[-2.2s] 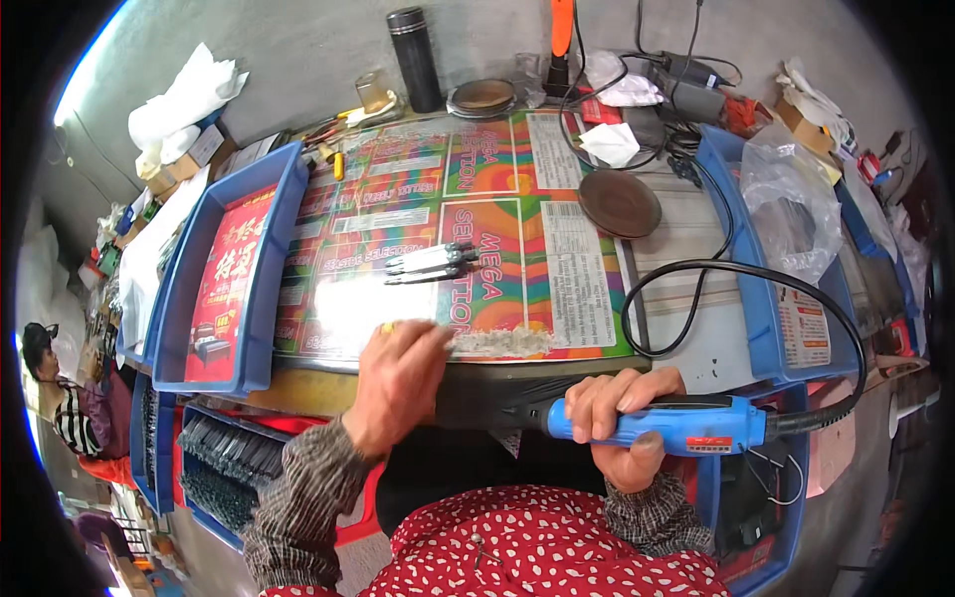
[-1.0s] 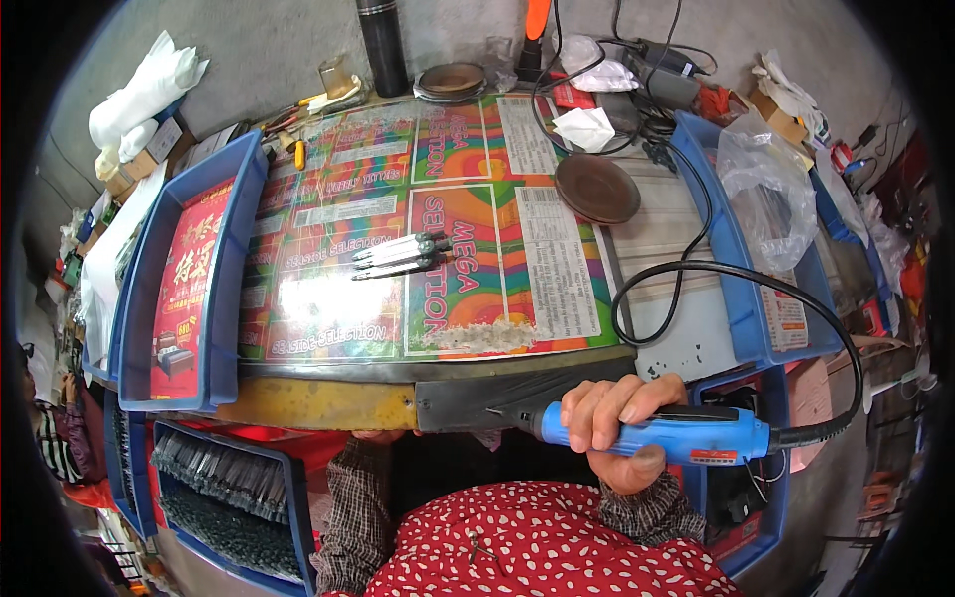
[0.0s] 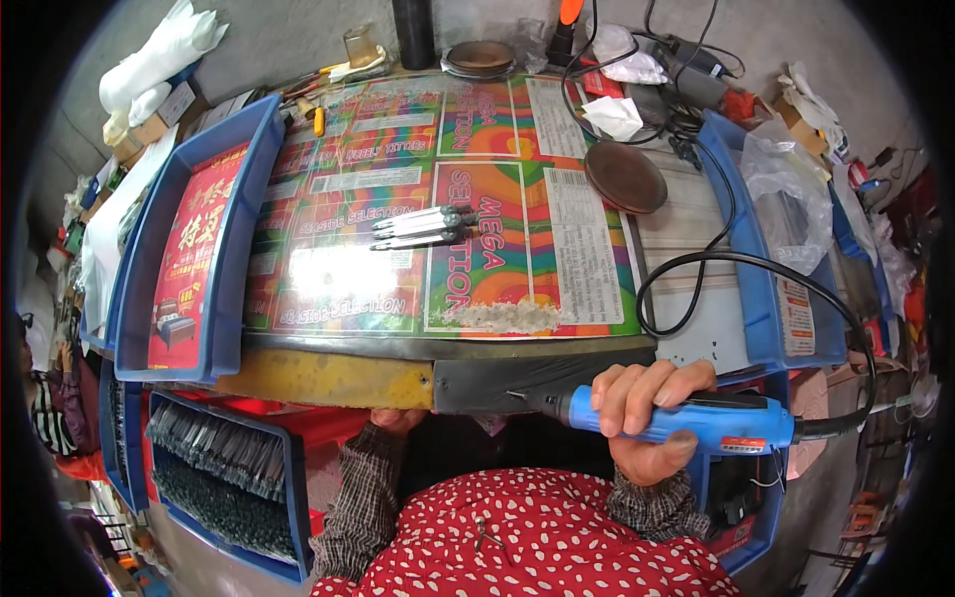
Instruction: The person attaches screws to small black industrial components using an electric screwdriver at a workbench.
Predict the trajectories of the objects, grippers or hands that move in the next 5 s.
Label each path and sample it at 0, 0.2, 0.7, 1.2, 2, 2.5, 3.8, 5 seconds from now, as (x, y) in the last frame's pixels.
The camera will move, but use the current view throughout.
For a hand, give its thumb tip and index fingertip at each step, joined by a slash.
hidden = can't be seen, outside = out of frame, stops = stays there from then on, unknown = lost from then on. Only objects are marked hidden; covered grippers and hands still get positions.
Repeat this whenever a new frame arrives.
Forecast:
blue electric screwdriver: (680, 419) (680, 419) (678, 419) (675, 420) (677, 416) (683, 417) (682, 416) (704, 314)
left hand: (399, 387)/(416, 365) (402, 391)/(417, 370) (409, 395)/(421, 376) (403, 391)/(418, 371) (413, 459)/(403, 454) (516, 288)/(522, 280) (482, 293)/(490, 285) (432, 232)/(430, 214)

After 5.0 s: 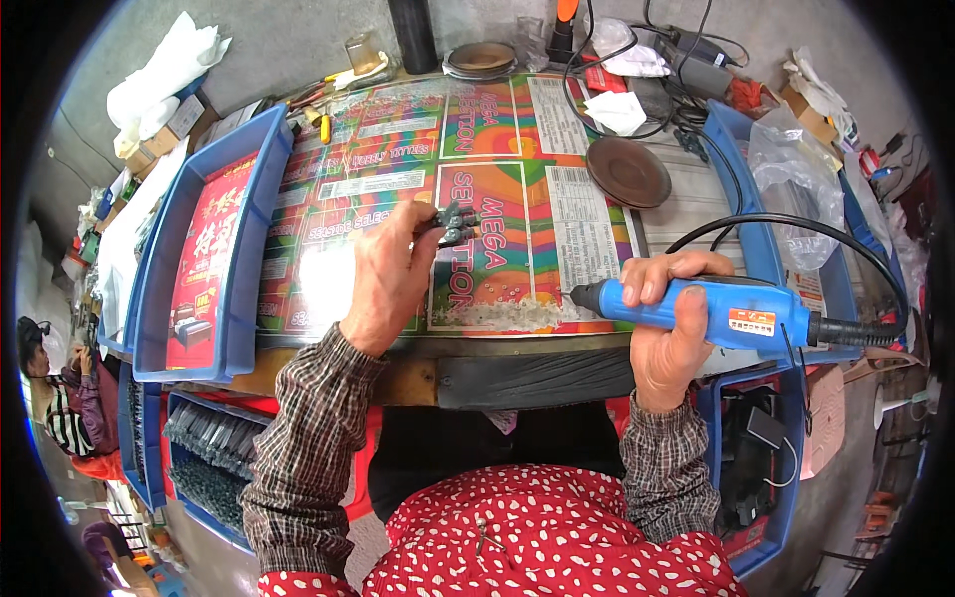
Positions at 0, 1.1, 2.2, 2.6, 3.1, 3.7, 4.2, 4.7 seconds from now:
blue electric screwdriver: (701, 309) (689, 341) (698, 336) (684, 319) (667, 304) (686, 341) (679, 347) (675, 347)
metal rod with black plastic head: (424, 227) (482, 359) hidden hidden hidden (487, 360) (494, 360) hidden
left hand: (434, 233)/(432, 216) (491, 368)/(493, 355) (489, 362)/(498, 349) (485, 379)/(497, 351) (487, 379)/(497, 352) (494, 368)/(495, 358) (492, 369)/(489, 362) (489, 366)/(497, 342)
right hand: (687, 291)/(684, 263) (762, 360)/(691, 295) (748, 346)/(696, 288) (693, 317)/(672, 271) (666, 296)/(651, 259) (744, 359)/(685, 292) (742, 370)/(676, 301) (731, 371)/(673, 302)

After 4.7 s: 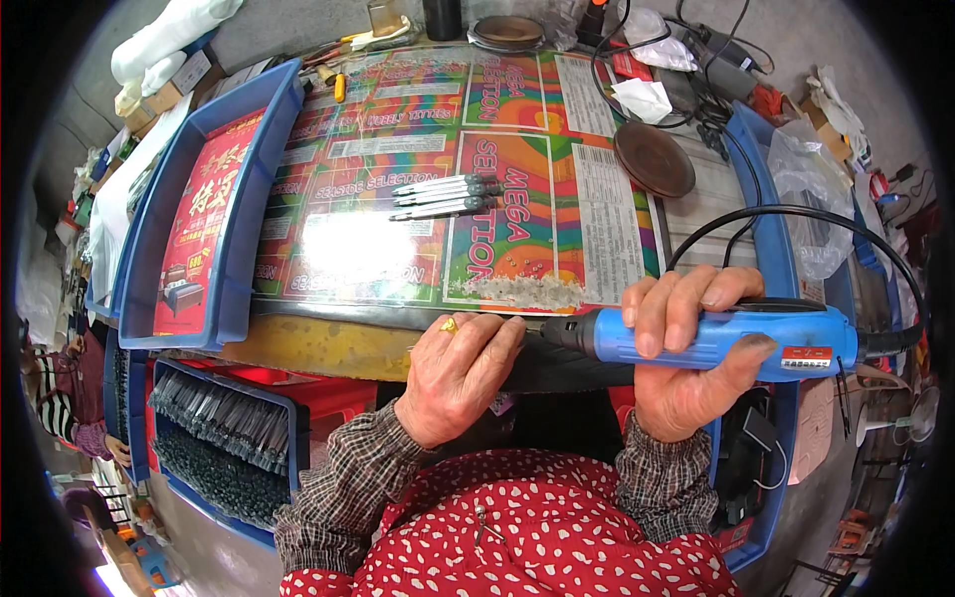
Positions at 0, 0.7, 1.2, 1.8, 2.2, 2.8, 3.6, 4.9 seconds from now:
blue electric screwdriver: (719, 337) (726, 339) (731, 349) (721, 407) (686, 443) (647, 464) (625, 455) (584, 456)
metal rod with black plastic head: hidden hidden (510, 345) (476, 385) (477, 400) (495, 389) (501, 384) (507, 382)
left hand: (504, 344)/(518, 319) (502, 343)/(513, 327) (502, 346)/(509, 320) (477, 393)/(484, 375) (477, 406)/(483, 392) (496, 389)/(503, 395) (501, 388)/(508, 394) (507, 387)/(513, 393)
right hand: (773, 365)/(716, 291) (780, 363)/(726, 293) (782, 371)/(732, 301) (752, 459)/(729, 353) (714, 512)/(677, 397) (666, 546)/(632, 419) (632, 526)/(621, 408) (614, 557)/(554, 402)

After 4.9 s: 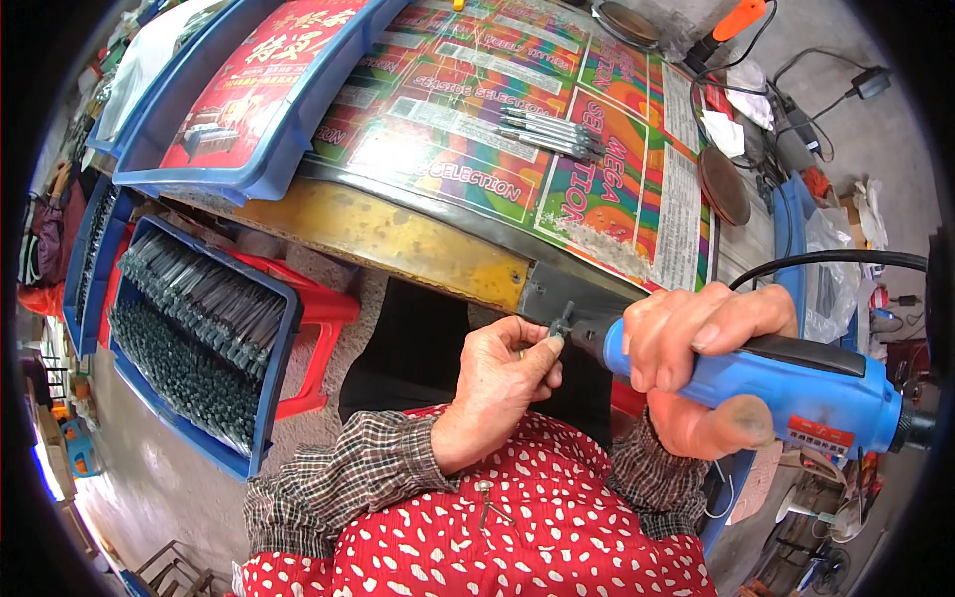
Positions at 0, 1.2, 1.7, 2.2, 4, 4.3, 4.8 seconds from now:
blue electric screwdriver: (746, 382) (792, 376) (791, 360) (792, 348) (786, 322) (788, 331) (790, 340)
metal rod with black plastic head: (557, 331) (422, 173) (397, 168) stops
metal rod with black plastic head: (543, 145) (543, 145) (543, 145) (565, 165) hidden (586, 280) (592, 280)
left hand: (559, 336)/(558, 344) (417, 181)/(418, 170) (525, 151)/(532, 139) (566, 176)/(564, 161) (568, 288)/(591, 275) (567, 286)/(584, 275) (566, 284)/(598, 255)
right hand: (758, 477)/(717, 334) (789, 414)/(771, 328) (777, 389)/(765, 316) (786, 366)/(767, 305) (823, 342)/(784, 281) (829, 372)/(792, 294) (824, 382)/(793, 303)

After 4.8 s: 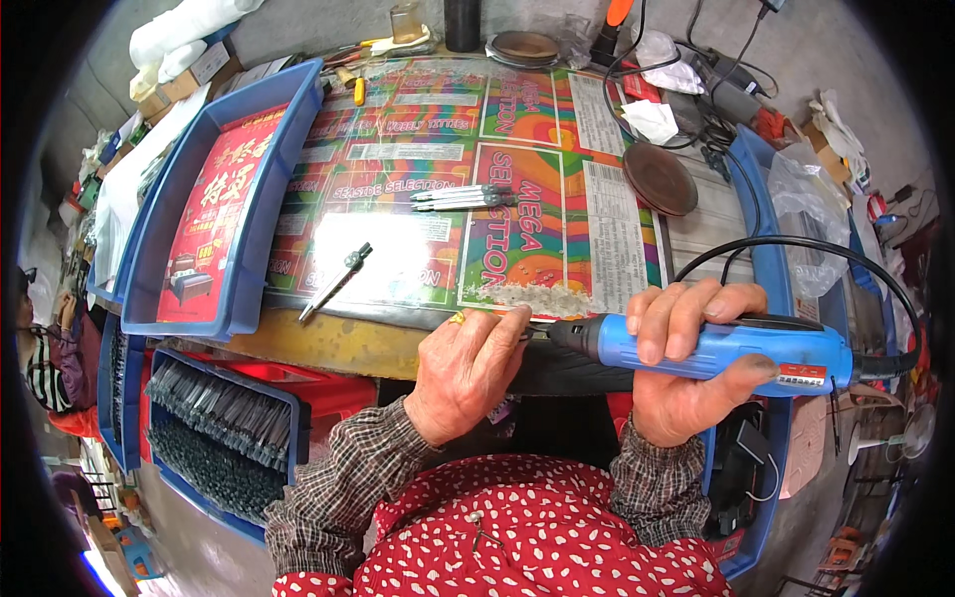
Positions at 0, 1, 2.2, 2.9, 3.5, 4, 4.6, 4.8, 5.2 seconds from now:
blue electric screwdriver: (719, 349) (729, 356) (731, 364) (736, 378) (734, 398) (736, 399) (738, 397) (740, 401) (732, 409)
metal rod with black plastic head: (522, 336) hidden hidden (522, 343) (512, 362) (515, 362) (516, 372) (516, 375) (488, 396)
left hand: (508, 342)/(521, 311) (504, 347)/(524, 323) (509, 342)/(521, 325) (506, 349)/(519, 329) (503, 369)/(510, 352) (498, 371)/(509, 355) (503, 367)/(517, 348) (507, 375)/(518, 357) (505, 401)/(499, 375)
right hand: (772, 386)/(720, 303) (781, 389)/(729, 306) (780, 391)/(734, 316) (788, 410)/(744, 328) (780, 442)/(744, 353) (780, 444)/(745, 355) (784, 440)/(745, 351) (794, 451)/(757, 358) (803, 469)/(758, 378)

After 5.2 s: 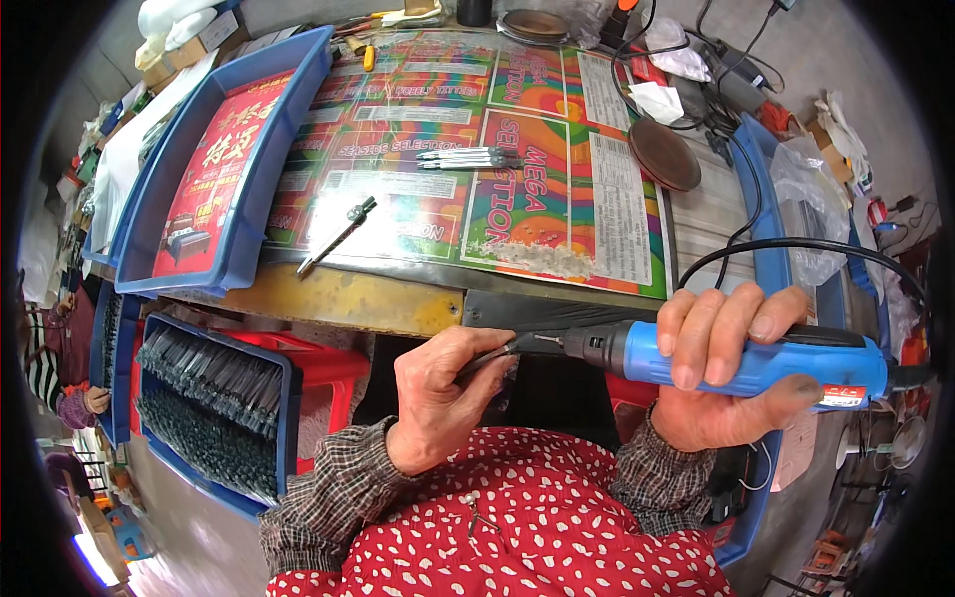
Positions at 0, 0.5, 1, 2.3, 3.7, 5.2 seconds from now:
blue electric screwdriver: (746, 360) (746, 365) (745, 360) (750, 358) (692, 399) (659, 378)
metal rod with black plastic head: (489, 355) (519, 349) (500, 355) (529, 353) (506, 358) (514, 349)
left hand: (506, 362)/(502, 333) (506, 356)/(510, 341) (505, 366)/(523, 344) (515, 355)/(523, 335) (512, 359)/(516, 359) (520, 354)/(519, 362)
right hand: (819, 425)/(771, 328) (822, 412)/(766, 328) (814, 414)/(765, 321) (818, 407)/(769, 323) (726, 482)/(688, 360) (634, 475)/(630, 332)

